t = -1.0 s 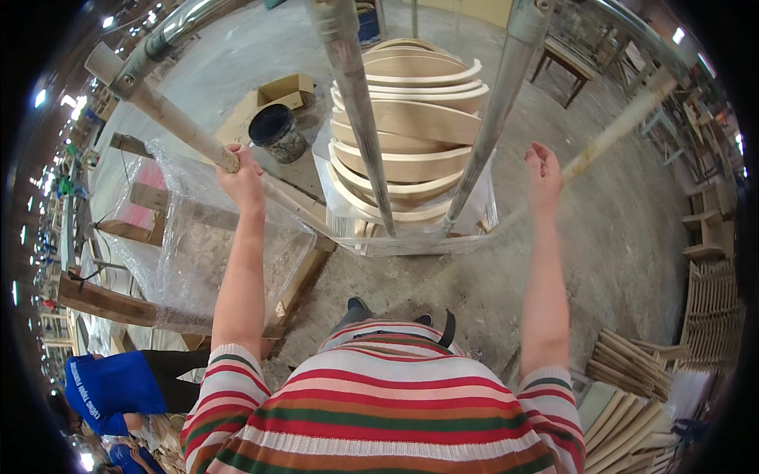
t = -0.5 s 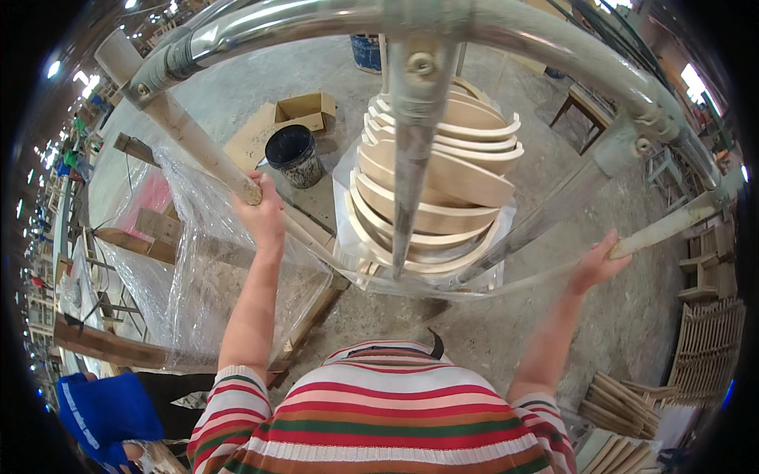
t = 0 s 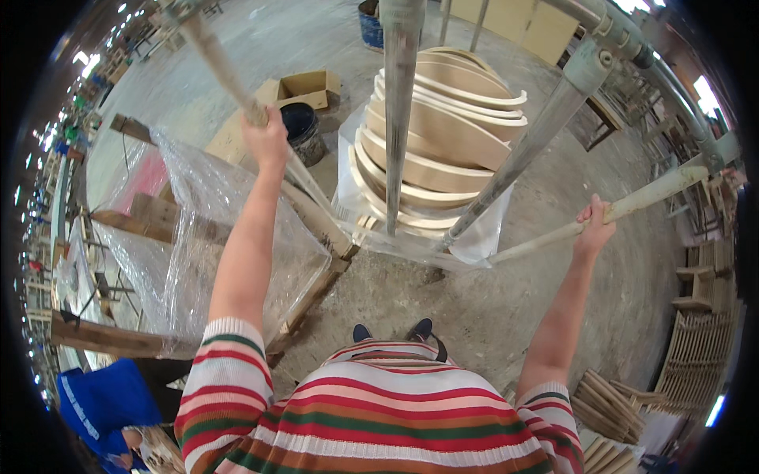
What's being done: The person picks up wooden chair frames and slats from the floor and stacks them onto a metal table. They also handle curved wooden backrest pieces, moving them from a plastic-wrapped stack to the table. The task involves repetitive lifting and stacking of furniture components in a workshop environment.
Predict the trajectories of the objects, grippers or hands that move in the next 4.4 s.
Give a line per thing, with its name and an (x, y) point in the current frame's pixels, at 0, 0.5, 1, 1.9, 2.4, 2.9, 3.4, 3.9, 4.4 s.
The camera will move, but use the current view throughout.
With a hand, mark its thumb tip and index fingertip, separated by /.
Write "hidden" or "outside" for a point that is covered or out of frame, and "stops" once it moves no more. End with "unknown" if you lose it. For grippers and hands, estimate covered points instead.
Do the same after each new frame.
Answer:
metal-framed cart of curved wooden pieces: (433, 154) (413, 132) (375, 111) (427, 108) (426, 89) (439, 66) (447, 82) (429, 106) (414, 116)
left hand: (273, 102)/(267, 108) (264, 72)/(256, 77) (238, 105)/(237, 106) (318, 197)/(343, 210) (312, 220)/(336, 216) (312, 238)/(331, 229) (265, 236)/(281, 229) (258, 271)/(269, 257) (357, 164)/(339, 168)
right hand: (596, 196)/(596, 209) (552, 174)/(555, 181) (378, 194)/(386, 185) (455, 138)/(451, 134) (529, 90)/(527, 85) (528, 32)/(527, 35) (546, 57)/(548, 59) (577, 87)/(577, 90) (446, 116)/(437, 110)

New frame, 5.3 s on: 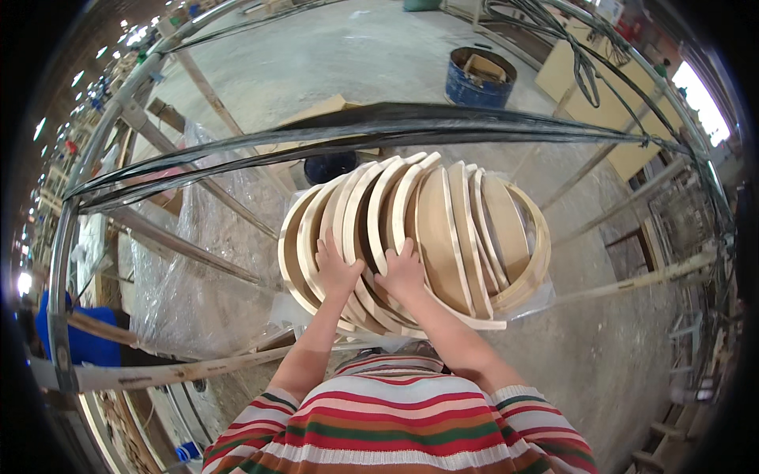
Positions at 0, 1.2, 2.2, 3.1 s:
pair of wide curved wooden backrests: (338, 235) (380, 336) outside outside
pair of pale curved wooden backrests: (390, 231) (459, 454) hidden hidden
left hand: (358, 261)/(327, 228) (372, 372)/(381, 327) outside unknown
right hand: (378, 276)/(392, 252) (431, 452)/(446, 441) unknown

